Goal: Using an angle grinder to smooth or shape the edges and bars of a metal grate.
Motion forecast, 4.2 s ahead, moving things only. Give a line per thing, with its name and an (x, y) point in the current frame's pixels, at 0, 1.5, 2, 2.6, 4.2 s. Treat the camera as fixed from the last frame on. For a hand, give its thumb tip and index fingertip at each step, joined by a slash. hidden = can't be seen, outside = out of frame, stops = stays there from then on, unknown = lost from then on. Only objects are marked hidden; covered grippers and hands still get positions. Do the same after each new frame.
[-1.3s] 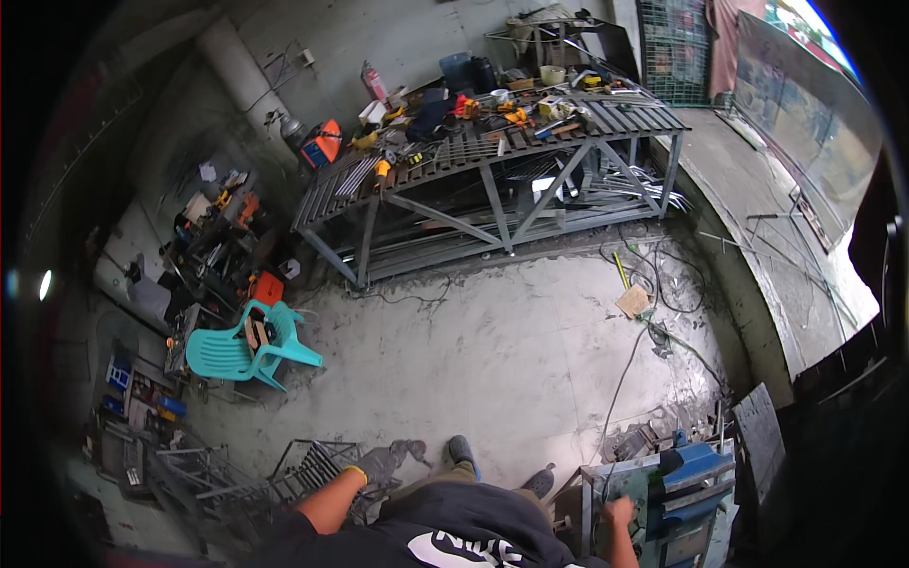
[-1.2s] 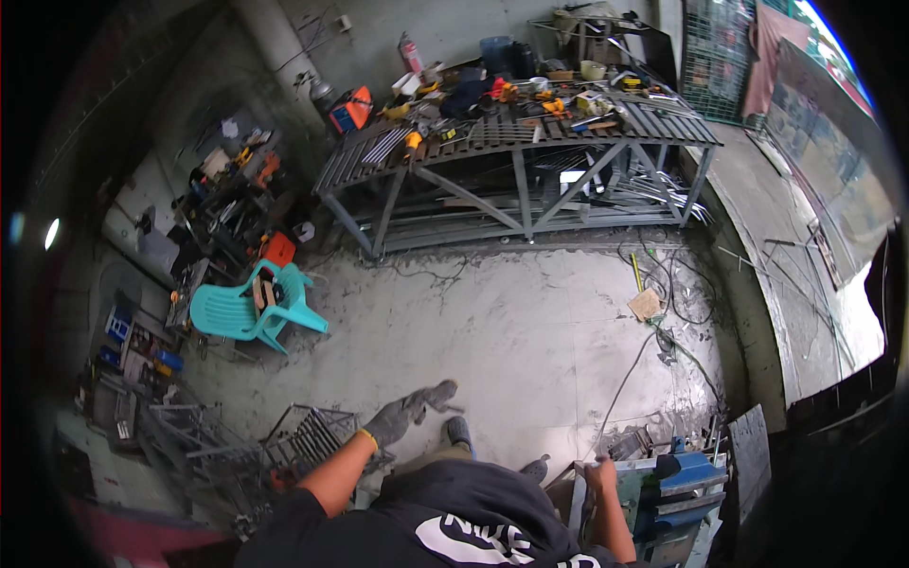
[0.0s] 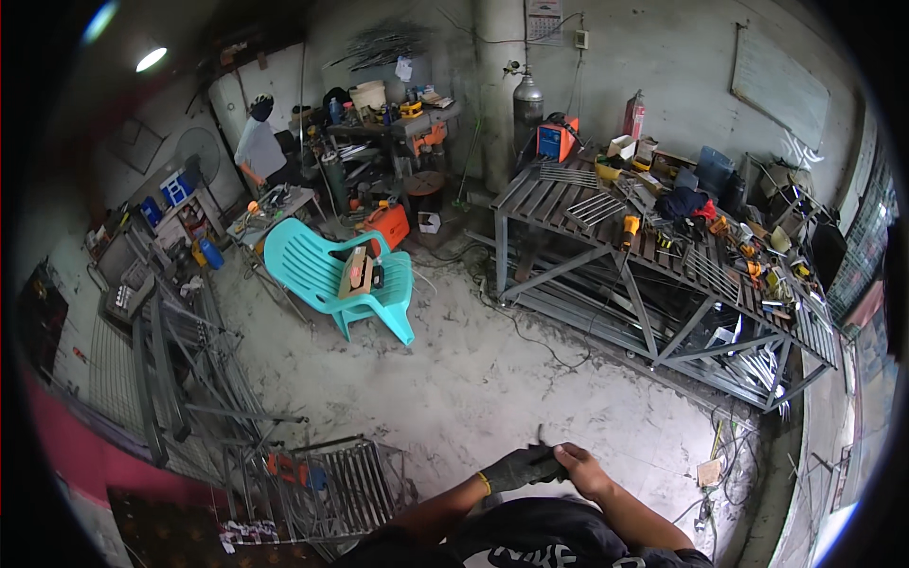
left hand: (553, 462)/(552, 471) (603, 311)/(610, 311) (593, 241)/(590, 240) (579, 231)/(576, 232) (597, 233)/(596, 232)
right hand: (555, 447)/(547, 456) (609, 297)/(611, 297) (596, 261)/(599, 267) (580, 237)/(578, 235) (580, 206)/(575, 189)

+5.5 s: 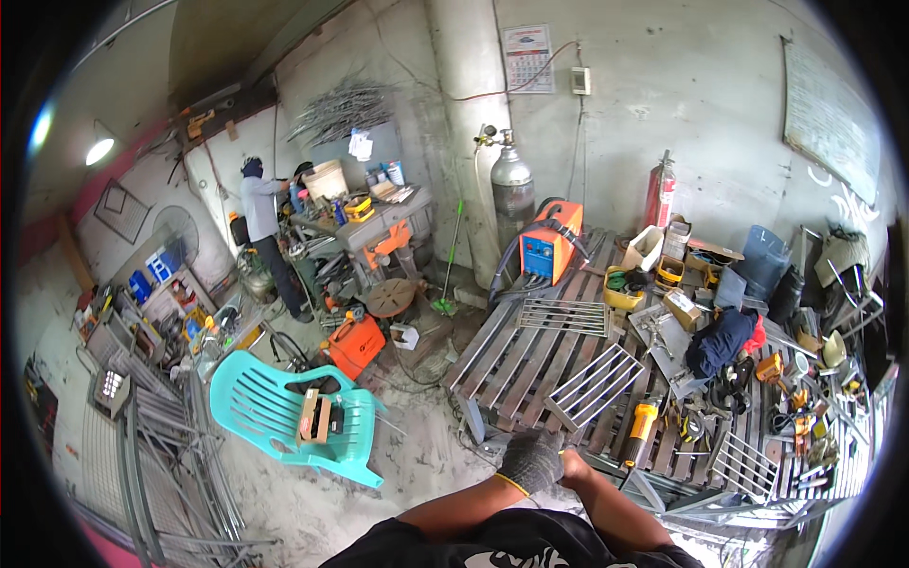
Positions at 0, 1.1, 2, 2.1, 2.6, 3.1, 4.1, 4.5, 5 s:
left hand: (560, 454)/(550, 444) (565, 456)/(562, 452) (579, 450)/(584, 443) (575, 448)/(580, 444) (583, 477)/(592, 472) (605, 479)/(620, 462) (613, 438)/(614, 421) (622, 482)/(625, 478) (630, 483)/(625, 466)
right hand: (540, 458)/(531, 448) (561, 438)/(566, 410) (560, 471)/(558, 453) (557, 463)/(556, 436) (539, 474)/(537, 452) (566, 410)/(581, 378) (673, 380)/(679, 329) (684, 367)/(682, 332) (663, 383)/(666, 364)

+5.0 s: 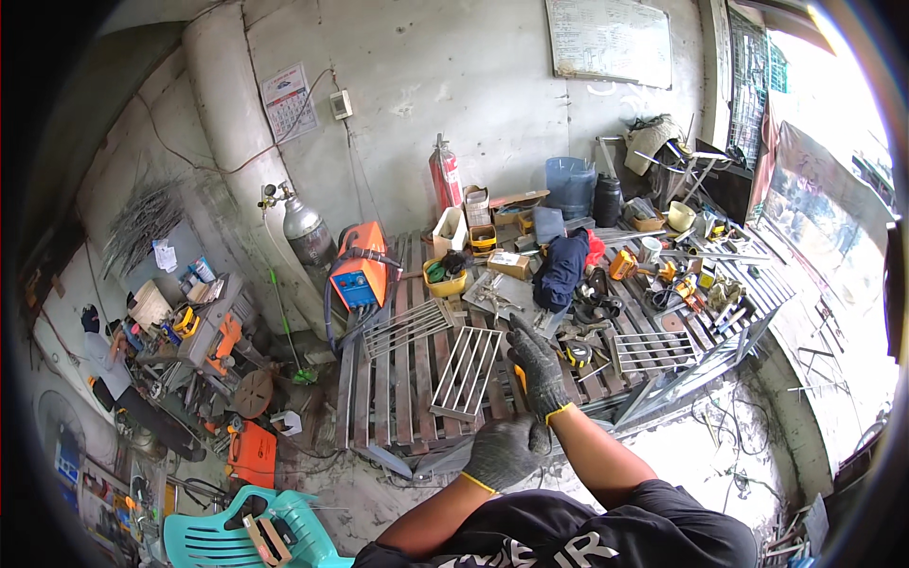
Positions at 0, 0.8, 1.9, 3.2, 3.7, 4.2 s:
left hand: (548, 433)/(533, 422) (555, 456)/(547, 450) (560, 460)/(555, 448) (560, 480)/(560, 468) (512, 486)/(524, 430) (531, 461)/(534, 441)
right hand: (518, 337)/(512, 320) (506, 353)/(477, 343) (475, 399)/(487, 401) (465, 454)/(437, 442) (485, 481)/(467, 472) (493, 482)/(486, 475)

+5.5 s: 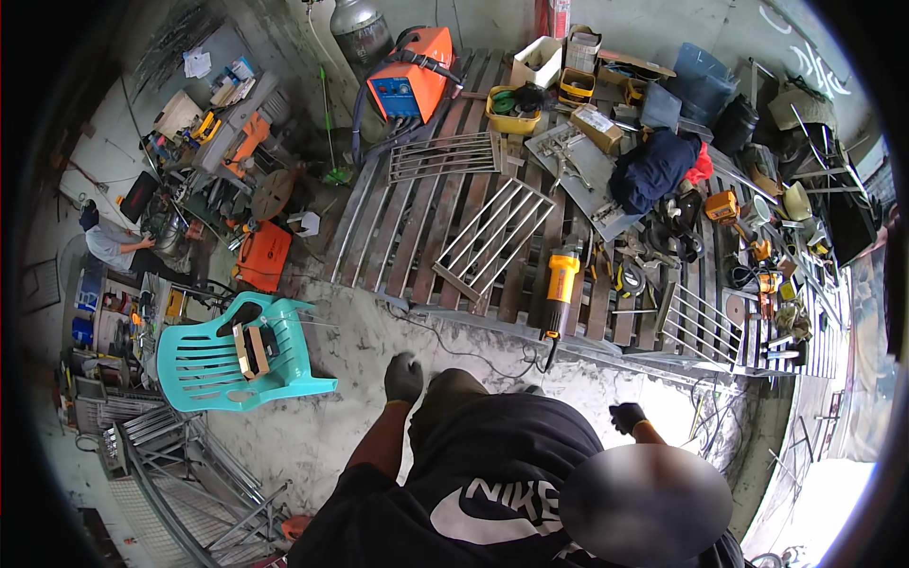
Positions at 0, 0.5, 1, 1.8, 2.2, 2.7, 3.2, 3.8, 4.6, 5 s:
metal grate with flat end strip: (494, 239) (495, 230) (500, 245) (506, 350) (501, 502) (491, 512) (573, 546) (567, 536) (508, 502) (494, 484)
left hand: (415, 361)/(411, 353) (482, 264)/(461, 225) (489, 277)/(487, 280) (488, 293)/(496, 314) (483, 379)/(493, 396) (472, 406)/(481, 416) (497, 448)/(506, 443) (486, 449)/(517, 443) (437, 439)/(460, 427) (483, 381)/(485, 364)
right hand: (607, 408)/(610, 421) (568, 420)/(569, 437) (526, 444)/(522, 453) (540, 451)/(570, 438) (524, 486)/(562, 478) (417, 527)/(432, 517) (560, 539)/(647, 486) (548, 526)/(641, 474) (555, 450)/(558, 420) (480, 486)/(487, 474)

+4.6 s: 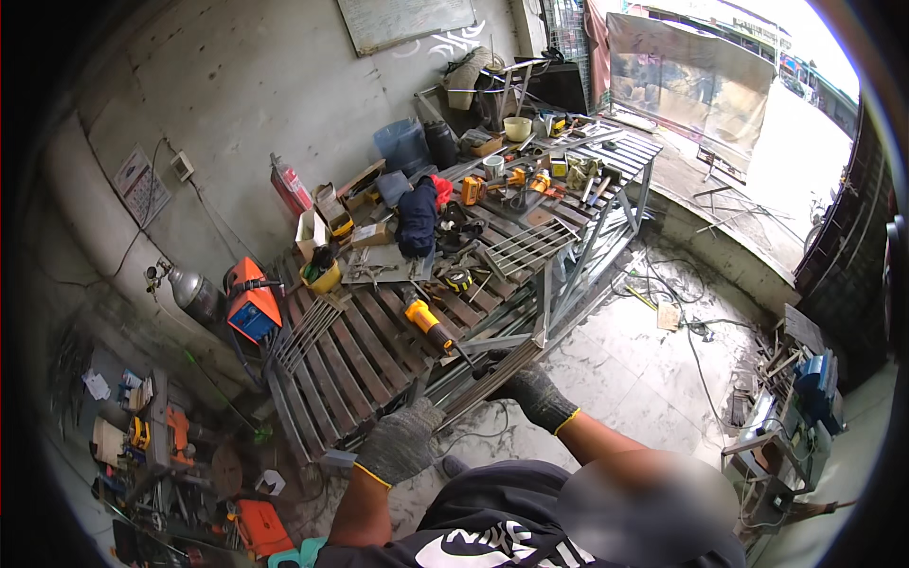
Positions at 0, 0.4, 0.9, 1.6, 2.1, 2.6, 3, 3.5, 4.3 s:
metal grate with flat end strip: (480, 388) (444, 373) (433, 400) (422, 388) (395, 401) (415, 375) (410, 368) (394, 385) (381, 370)
left hand: (435, 439)/(436, 417) (424, 387)/(412, 376) (428, 366)/(414, 346) (364, 353)/(352, 345) (357, 359)/(355, 366) (364, 359)/(356, 352) (365, 381)/(368, 351) (363, 396)/(370, 363) (347, 359)/(355, 357)
right hand: (493, 362)/(482, 355) (463, 406)/(463, 403) (440, 452)/(438, 433) (452, 422)/(447, 395) (439, 448)/(425, 406) (471, 385)/(450, 378) (498, 353)/(460, 382) (490, 376)/(452, 399) (525, 377)/(508, 377)

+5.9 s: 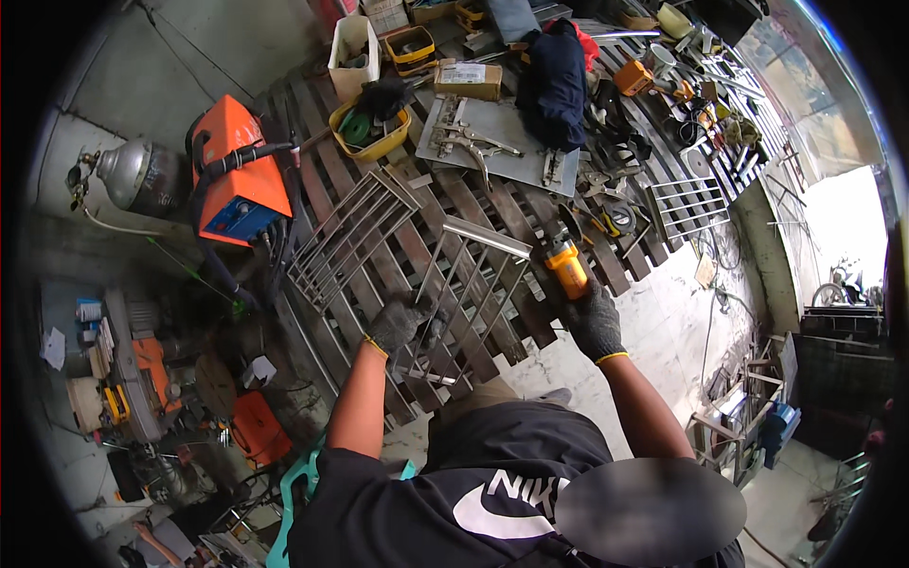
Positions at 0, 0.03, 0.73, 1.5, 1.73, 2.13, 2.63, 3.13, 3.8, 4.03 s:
metal grate with flat end strip: (462, 301) (462, 302) (438, 331) (441, 338) (441, 338) (441, 338) (441, 338) (442, 319) (534, 375) (536, 357)
yellow and black angle grinder: (568, 271) (567, 270) (567, 264) (710, 329) (745, 357) (750, 381) (746, 377) (723, 369) (720, 377) (699, 380)
left hand: (436, 300)/(441, 316) (436, 302)/(440, 317) (423, 312)/(413, 316) (647, 374)/(647, 335) (675, 392)/(670, 346) (683, 408)/(695, 362) (540, 335)/(511, 294) (441, 317)/(403, 287) (528, 368)/(516, 359) (530, 357)/(520, 354)
right hand: (570, 304)/(585, 285) (569, 303)/(585, 284) (557, 280)/(577, 258) (677, 320)/(653, 286) (700, 314)/(687, 291) (718, 330)/(709, 322) (718, 332)/(712, 321) (711, 328)/(702, 322) (692, 336)/(692, 319) (670, 343)/(676, 320)

